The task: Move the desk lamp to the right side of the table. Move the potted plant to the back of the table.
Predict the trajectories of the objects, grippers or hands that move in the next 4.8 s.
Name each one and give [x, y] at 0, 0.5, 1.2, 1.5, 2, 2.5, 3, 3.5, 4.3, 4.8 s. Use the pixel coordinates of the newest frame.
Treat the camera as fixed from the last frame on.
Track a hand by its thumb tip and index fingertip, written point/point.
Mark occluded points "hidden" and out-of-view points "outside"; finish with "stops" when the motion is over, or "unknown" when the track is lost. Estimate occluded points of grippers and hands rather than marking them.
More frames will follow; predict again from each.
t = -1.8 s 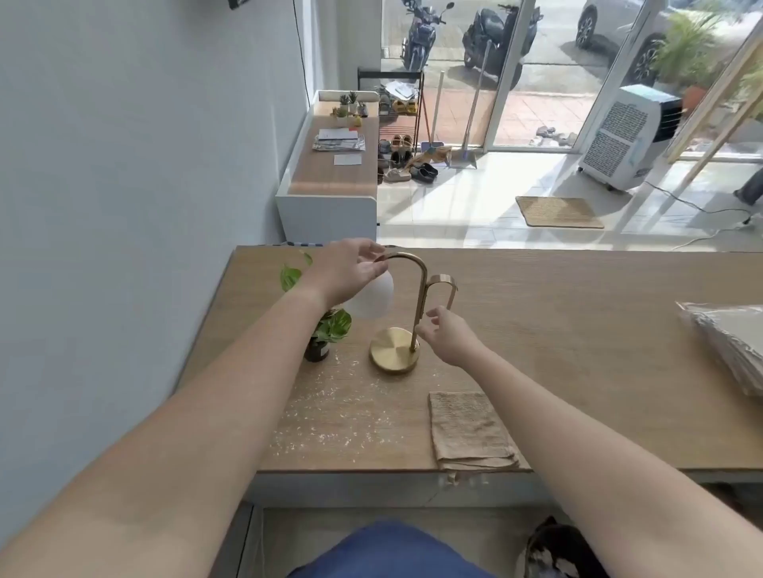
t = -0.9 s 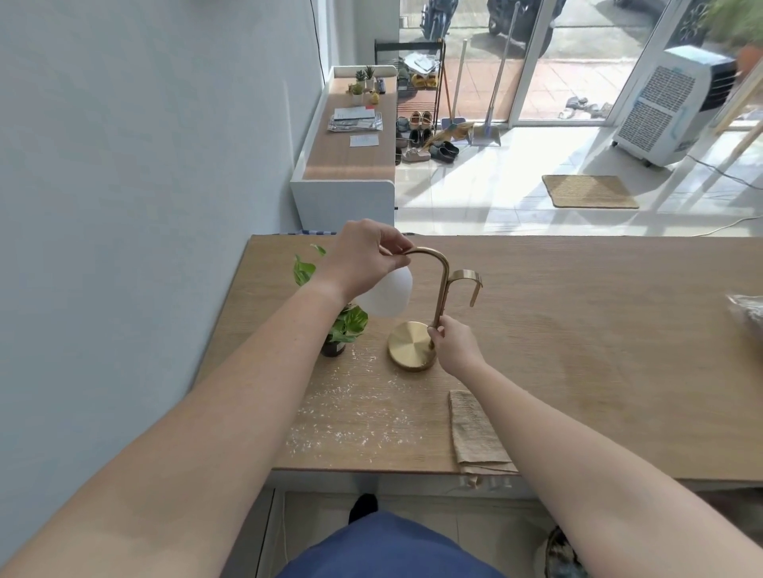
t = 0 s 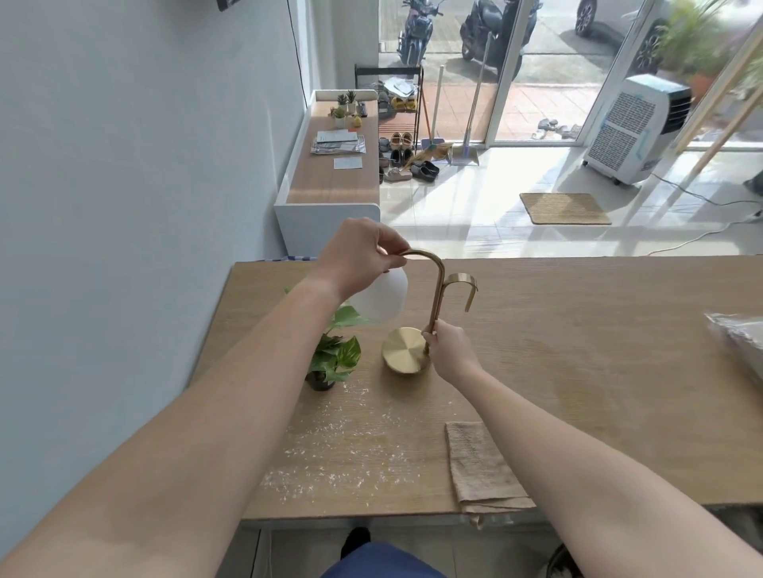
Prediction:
brass desk lamp with white shade: [436, 305] [439, 252] [435, 241] stops
green plant in black pot: [328, 355] [328, 355] [328, 355] [328, 355] [328, 355] [328, 355] [328, 355] [328, 355] [328, 355] [315, 331]
left hand: [401, 263]/[405, 251] [406, 207]/[411, 197] [407, 196]/[411, 187] [406, 193]/[410, 186] [402, 190]/[401, 183] [346, 223]/[346, 232] [261, 284]/[269, 288] [233, 357]/[264, 362] [266, 345]/[290, 357] [269, 340]/[298, 348]
right hand: [431, 332]/[427, 339] [431, 278]/[427, 284] [426, 265]/[421, 269] [427, 264]/[422, 269] [424, 269]/[431, 270] [427, 285]/[421, 296] [412, 321]/[400, 331] [384, 341]/[362, 357] [355, 339]/[343, 357] [352, 333]/[335, 348]

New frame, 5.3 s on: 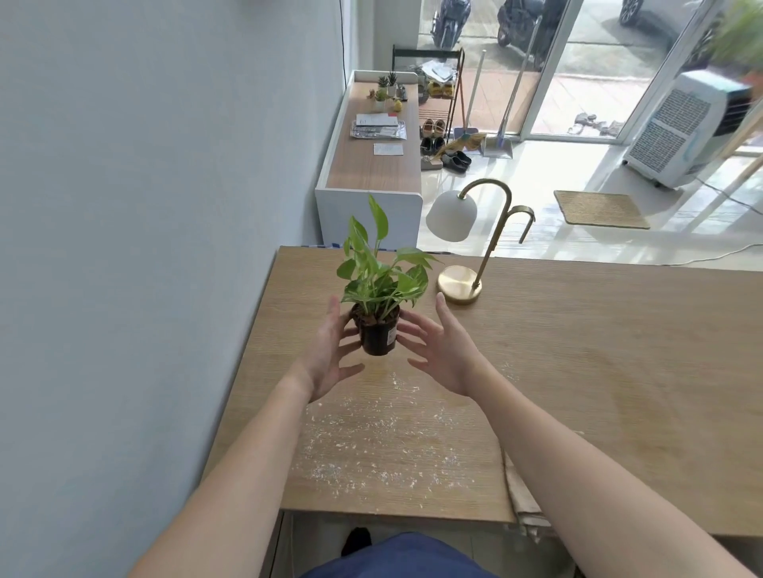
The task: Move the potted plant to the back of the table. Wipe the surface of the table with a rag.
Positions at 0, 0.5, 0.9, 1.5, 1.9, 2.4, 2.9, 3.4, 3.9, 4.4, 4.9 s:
green plant in black pot: [379, 293] [384, 256] [380, 236] [375, 240] [377, 249] stops
folded beige rag: [525, 496] [525, 496] [525, 496] [525, 496] [525, 496] [525, 496] [525, 496] [550, 476] [550, 476] [550, 460] [561, 465]
left hand: [336, 294]/[367, 308] [348, 250]/[374, 270] [348, 231]/[369, 248] [346, 233]/[364, 248] [350, 243]/[363, 256] [331, 269]/[337, 281] [277, 379]/[277, 374] [266, 439]/[260, 412] [268, 431]/[263, 404] stops
right hand: [436, 295]/[394, 314] [430, 262]/[397, 280] [418, 242]/[392, 258] [404, 245]/[387, 252] [403, 255]/[390, 259] [418, 268]/[404, 281] [448, 336]/[434, 340] [509, 448]/[513, 416] [517, 471]/[515, 434] [521, 447]/[522, 416] [534, 450]/[533, 421]

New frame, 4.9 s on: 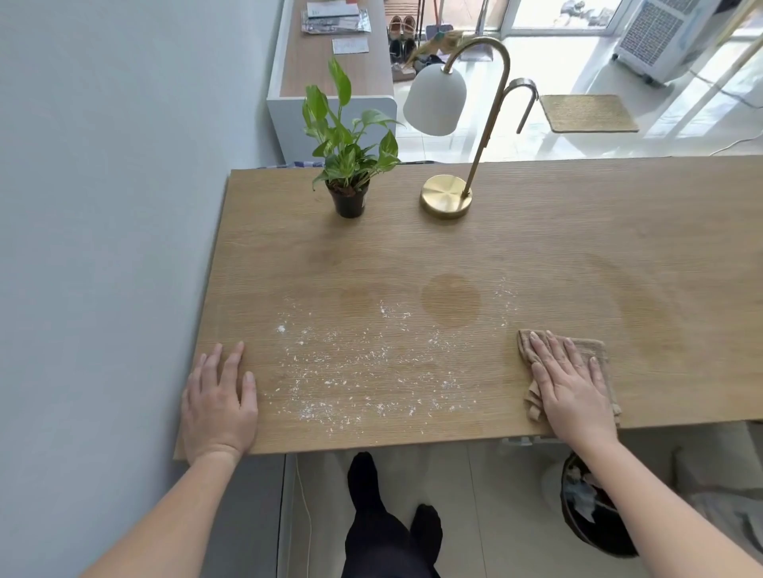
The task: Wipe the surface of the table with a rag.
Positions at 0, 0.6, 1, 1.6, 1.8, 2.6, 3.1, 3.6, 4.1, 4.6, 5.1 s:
folded beige rag: [568, 377] [569, 332] [567, 323] [548, 286] [502, 296] [508, 263] [506, 272] [501, 285] [503, 325] [487, 364] [477, 366]
right hand: [541, 364]/[537, 335] [538, 305]/[548, 286] [537, 302]/[541, 281] [518, 259]/[527, 245] [470, 286]/[465, 262] [474, 243]/[480, 226] [473, 254]/[474, 235] [468, 269]/[468, 249] [469, 311]/[465, 288] [458, 356]/[450, 329] [444, 356]/[437, 330]

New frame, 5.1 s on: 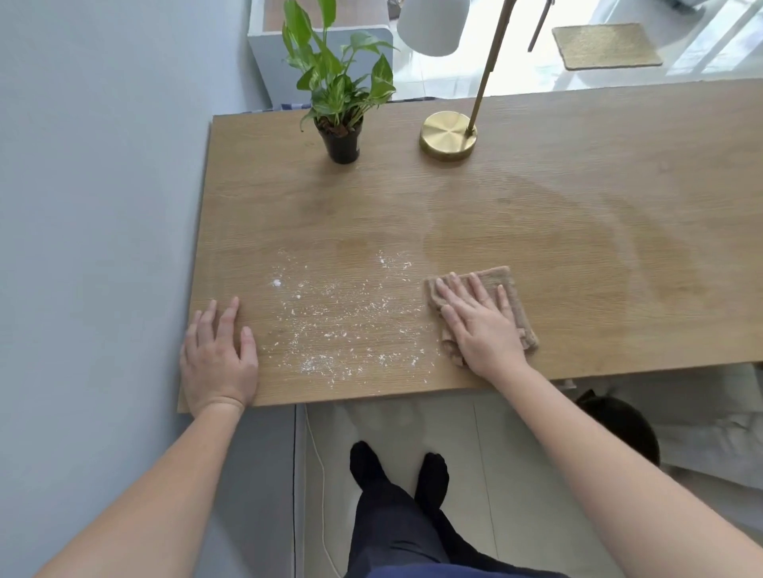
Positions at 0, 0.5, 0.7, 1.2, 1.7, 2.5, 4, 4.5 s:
folded beige rag: [482, 315] [476, 327] [521, 336] [524, 293] [499, 265] [422, 245] [433, 343] [445, 361]
right hand: [447, 305]/[439, 279] [441, 318]/[433, 288] [490, 339]/[472, 312] [495, 283]/[485, 259] [471, 256]/[459, 234] [386, 238]/[375, 221] [402, 347]/[387, 321] [418, 383]/[395, 358]

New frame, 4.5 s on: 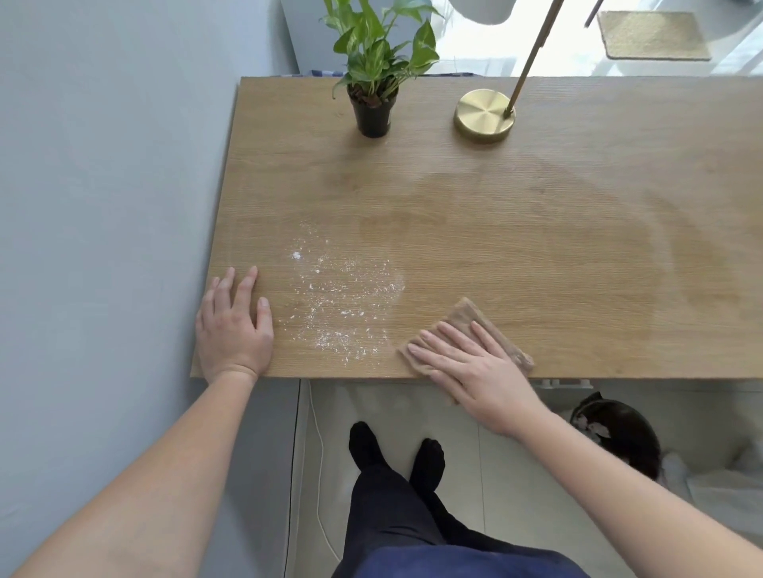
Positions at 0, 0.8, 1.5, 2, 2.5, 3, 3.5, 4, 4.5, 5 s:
folded beige rag: [465, 348] [452, 247] [450, 273] [457, 290] [449, 333] [459, 349] [467, 304] [444, 251] [419, 225] [389, 203]
right hand: [434, 368]/[413, 340] [415, 230]/[414, 207] [419, 275]/[401, 257] [427, 294]/[408, 275] [422, 347]/[400, 328] [432, 368]/[408, 346] [439, 301]/[422, 278] [410, 238]/[404, 217] [383, 209]/[381, 191] [352, 184]/[350, 171]

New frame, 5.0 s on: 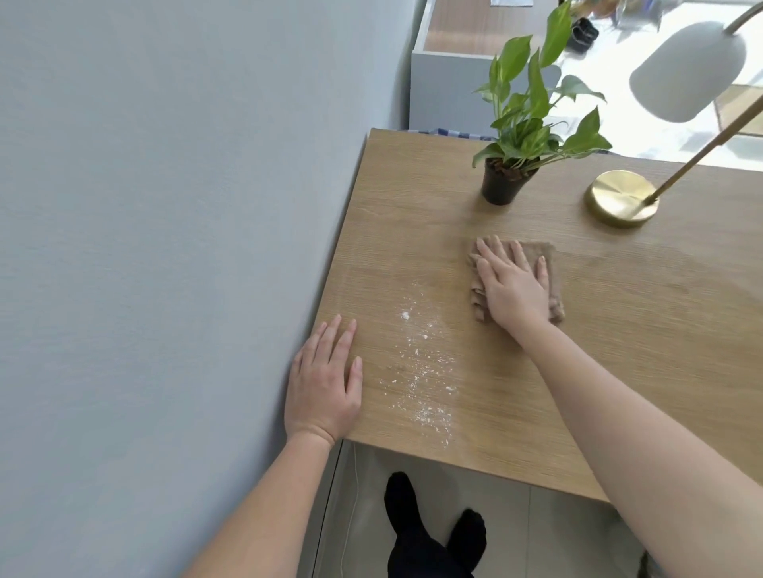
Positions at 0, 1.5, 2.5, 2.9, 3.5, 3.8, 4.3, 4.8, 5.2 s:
folded beige rag: [516, 281] [490, 318] [535, 368] [538, 446] [588, 432] [525, 445] [499, 399] [516, 353] [539, 385]
right hand: [482, 257]/[476, 240] [454, 302]/[439, 287] [499, 350]/[485, 327] [507, 456]/[479, 427] [551, 400]/[540, 368] [487, 443]/[472, 404] [463, 388]/[455, 352] [480, 336]/[481, 303] [504, 373]/[497, 337]

